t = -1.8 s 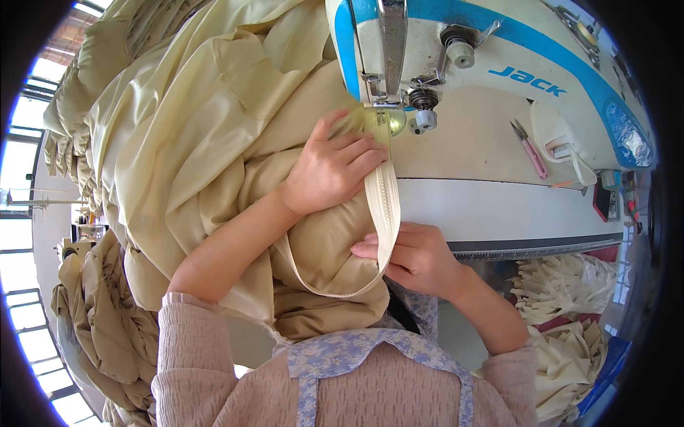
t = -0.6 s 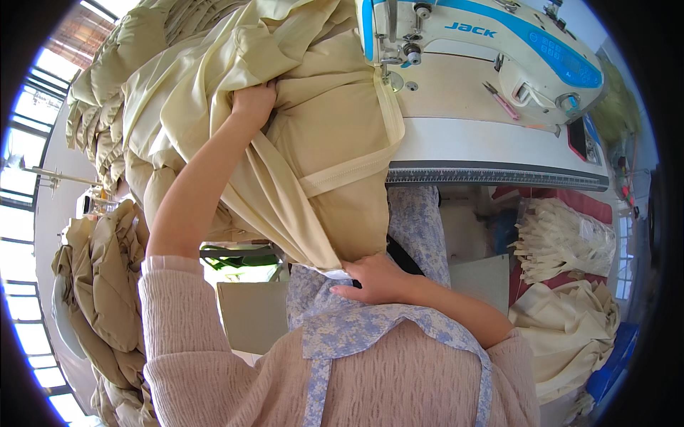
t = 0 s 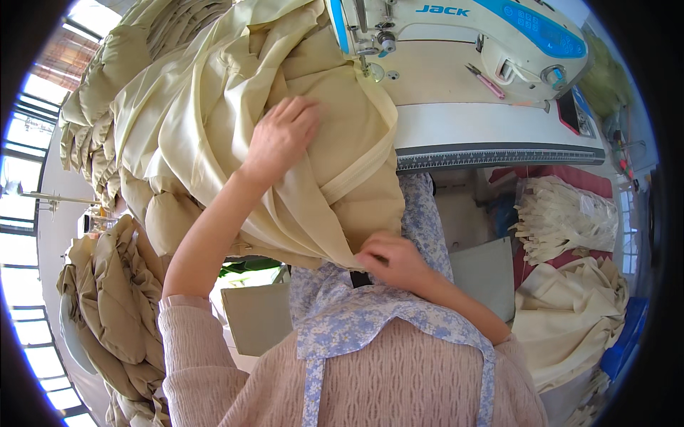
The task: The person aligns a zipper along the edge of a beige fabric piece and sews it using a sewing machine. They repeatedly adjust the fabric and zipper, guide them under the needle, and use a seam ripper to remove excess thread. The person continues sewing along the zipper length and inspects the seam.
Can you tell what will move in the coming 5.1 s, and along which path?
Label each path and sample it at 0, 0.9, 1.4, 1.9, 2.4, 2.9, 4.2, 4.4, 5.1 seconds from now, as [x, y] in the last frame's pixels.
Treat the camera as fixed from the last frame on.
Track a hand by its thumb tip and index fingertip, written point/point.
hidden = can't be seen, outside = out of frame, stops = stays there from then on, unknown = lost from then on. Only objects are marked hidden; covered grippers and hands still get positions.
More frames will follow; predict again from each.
beige padded garment: [256, 133] [273, 173] [276, 191] [272, 213] [260, 178] [253, 140] [271, 107] [269, 111] [259, 120]
cream zipper: [385, 144] [384, 192] [391, 220] [388, 239] [391, 201] [378, 158] [383, 146] [382, 150] [383, 141]
left hand: [319, 132]/[317, 110] [358, 289]/[373, 275] [358, 302]/[385, 294] [346, 301]/[384, 295] [354, 299]/[389, 292] [310, 128]/[311, 100] [363, 133]/[373, 108] [366, 150]/[375, 130] [370, 140]/[373, 125]
right hand: [364, 265]/[358, 250] [368, 294]/[360, 279] [378, 307]/[367, 284] [374, 319]/[366, 304] [400, 257]/[382, 262] [363, 215]/[358, 219] [392, 182]/[383, 171] [390, 187]/[383, 177] [387, 181]/[378, 168]

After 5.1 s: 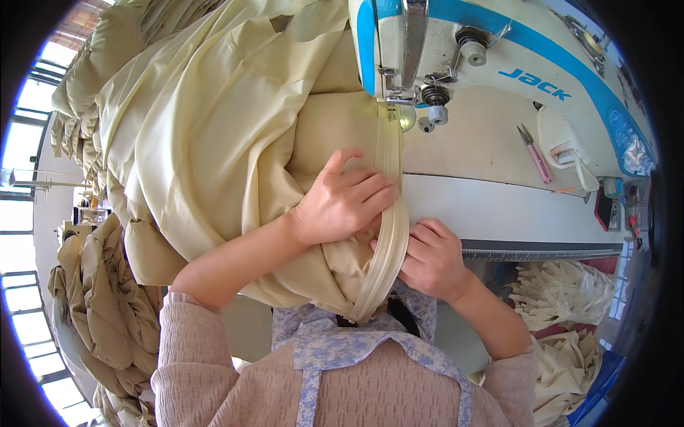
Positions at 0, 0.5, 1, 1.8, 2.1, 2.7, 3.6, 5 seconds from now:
beige padded garment: [246, 160] [250, 162] [251, 153] [251, 165] [238, 159] [241, 137] [263, 202] [230, 184]
cream zipper: [393, 219] [392, 209] [349, 221] [387, 211] [401, 195] [397, 186] hidden [402, 202]
left hand: [379, 205]/[387, 192] [378, 163]/[392, 148] [366, 178]/[376, 156] [379, 155]/[386, 143] [359, 127]/[375, 118] [218, 30]/[209, 34] [173, 205]/[171, 194] [335, 217]/[347, 190]
right hand: [388, 256]/[381, 244] [385, 243]/[374, 231] [377, 285]/[367, 271] [386, 247]/[379, 227] [400, 260]/[389, 237] [381, 285]/[371, 257] [397, 292]/[384, 278] [397, 273]/[407, 264]

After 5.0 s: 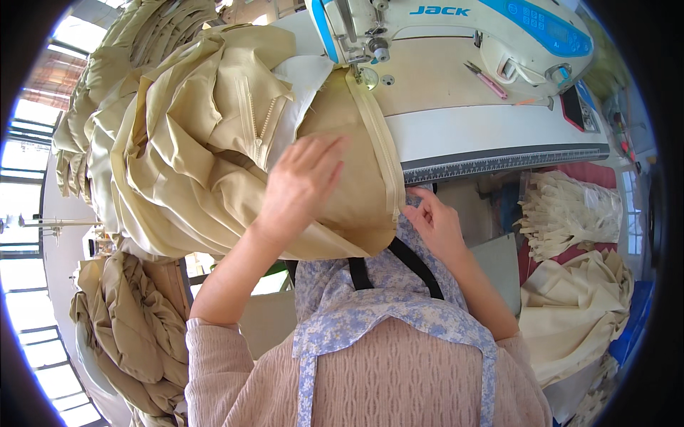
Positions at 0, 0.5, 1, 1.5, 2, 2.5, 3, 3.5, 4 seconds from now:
beige padded garment: [240, 155] [249, 139] [252, 133] [243, 135] [241, 131] [250, 127] stops
cream zipper: [383, 139] [355, 129] [371, 143] [378, 143] [372, 127] [359, 128] [364, 119] [362, 116] [363, 112]
left hand: [332, 166]/[336, 139] [328, 135]/[349, 100] [362, 153]/[365, 133] [367, 151]/[367, 142] [355, 126]/[363, 112] [350, 142]/[361, 122] [357, 135]/[360, 129] [350, 152]/[370, 133] [367, 163]/[373, 140]
right hand: [400, 212]/[409, 206] [405, 190]/[388, 172] [385, 200]/[378, 190] [387, 205]/[387, 200] [379, 178]/[374, 170] [387, 213]/[374, 201] [387, 209]/[372, 199] [387, 208]/[377, 196] [387, 208]/[377, 196]

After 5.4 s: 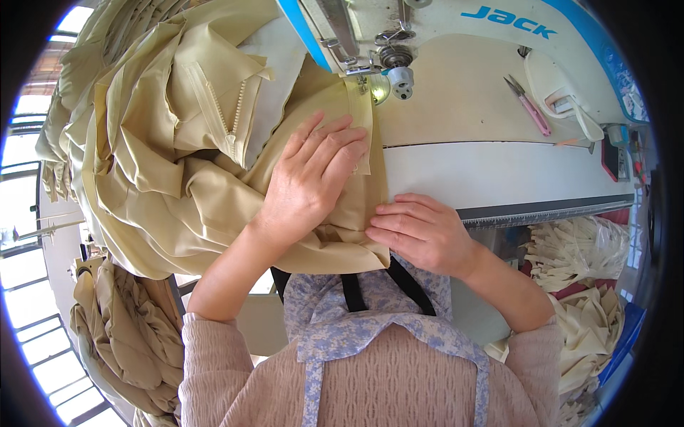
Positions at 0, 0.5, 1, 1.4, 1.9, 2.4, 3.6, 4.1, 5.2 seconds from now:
beige padded garment: [224, 144] [221, 148] [211, 145] [214, 142] [213, 142] [204, 130] [199, 122] [196, 118] [184, 157]
cream zipper: [361, 123] [365, 120] [364, 108] [363, 110] [363, 110] [368, 114] [366, 110] [363, 105] [319, 110]
left hand: [338, 168]/[361, 147] [363, 164]/[369, 156] [357, 140]/[363, 127] [347, 153]/[368, 133] [351, 154]/[361, 137] [357, 120]/[358, 110] [342, 107]/[353, 95] [342, 98]/[353, 88] [244, 89]/[239, 65]
right hand: [389, 240]/[374, 230] [387, 239]/[374, 231] [382, 203]/[371, 194] [384, 206]/[376, 196] [383, 207]/[375, 195] [384, 178]/[374, 169] [380, 156]/[368, 146] [379, 146]/[372, 140] [354, 245]/[336, 232]

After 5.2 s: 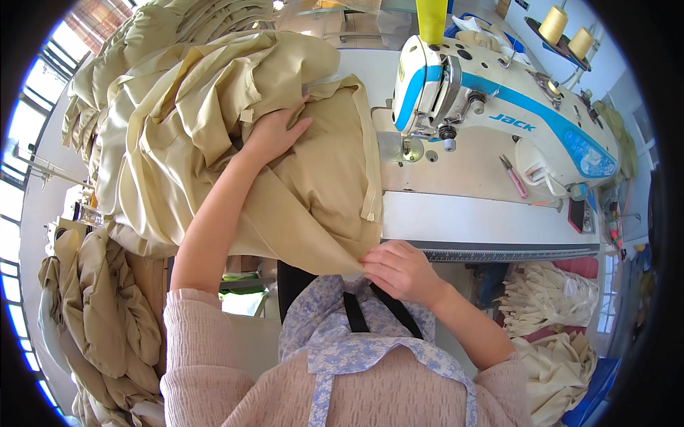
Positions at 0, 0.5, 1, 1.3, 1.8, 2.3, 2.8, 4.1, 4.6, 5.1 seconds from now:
beige padded garment: [246, 155] [248, 162] [244, 170] [247, 170] [246, 172] [248, 169] [250, 168] [268, 152] [272, 172] [258, 190]
cream zipper: [371, 155] [377, 168] [365, 188] [369, 184] [368, 193] [376, 182] [380, 197] [362, 200] [394, 215] [392, 207]
thin orange and white pen-like tool: [543, 203] [543, 203] [543, 203] [543, 203] [543, 203] [543, 203] [543, 203] [543, 203] [535, 203] [500, 243]
left hand: [310, 120]/[309, 99] [362, 138]/[362, 121] [365, 142]/[364, 113] [369, 191]/[374, 150] [371, 196]/[383, 161] [369, 274]/[394, 267] [345, 234]/[355, 200] [359, 137]/[364, 120] [361, 230]/[381, 209] [375, 243]/[389, 226]
right hand: [373, 266]/[365, 251] [367, 265]/[353, 251] [408, 225]/[384, 204] [397, 203]/[401, 195] [435, 288]/[447, 288] [432, 248]/[442, 268] [522, 245]/[546, 210] [405, 274]/[401, 253] [541, 213]/[540, 205] [501, 242]/[495, 224]

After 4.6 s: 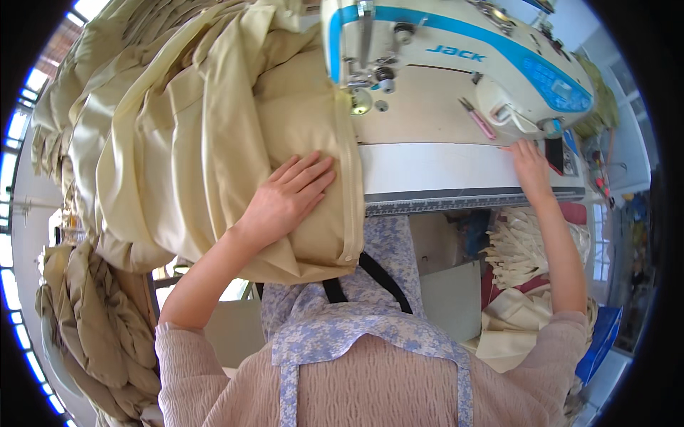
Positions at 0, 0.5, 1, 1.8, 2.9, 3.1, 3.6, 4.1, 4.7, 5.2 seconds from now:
beige padded garment: [219, 149] [210, 169] [219, 175] [221, 183] [209, 183] [212, 181] [214, 189] [216, 191] [203, 181] [200, 171]
cream zipper: [349, 171] [345, 164] [345, 157] [345, 152] [331, 170] [332, 174] [330, 185] [329, 189] [325, 170] [310, 181]
thin orange and white pen-like tool: [508, 147] [469, 188] [380, 150] [361, 159] [382, 202] [382, 172] [348, 160] [343, 163] hidden hidden
left hand: [317, 192]/[334, 167] [334, 203]/[345, 183] [330, 210]/[344, 183] [329, 214]/[344, 185] [306, 214]/[317, 188] [305, 217]/[321, 191] [308, 215]/[321, 192] [305, 218]/[318, 193] [311, 123]/[313, 99] [313, 95]/[313, 76]
right hand: [516, 157]/[514, 149] [470, 186]/[461, 168] [364, 148]/[352, 152] [344, 165]/[345, 171] [369, 195]/[354, 208] [380, 156]/[361, 177] [329, 160]/[333, 167] [324, 164]/[329, 170] [335, 205]/[315, 185] [304, 299]/[285, 291]

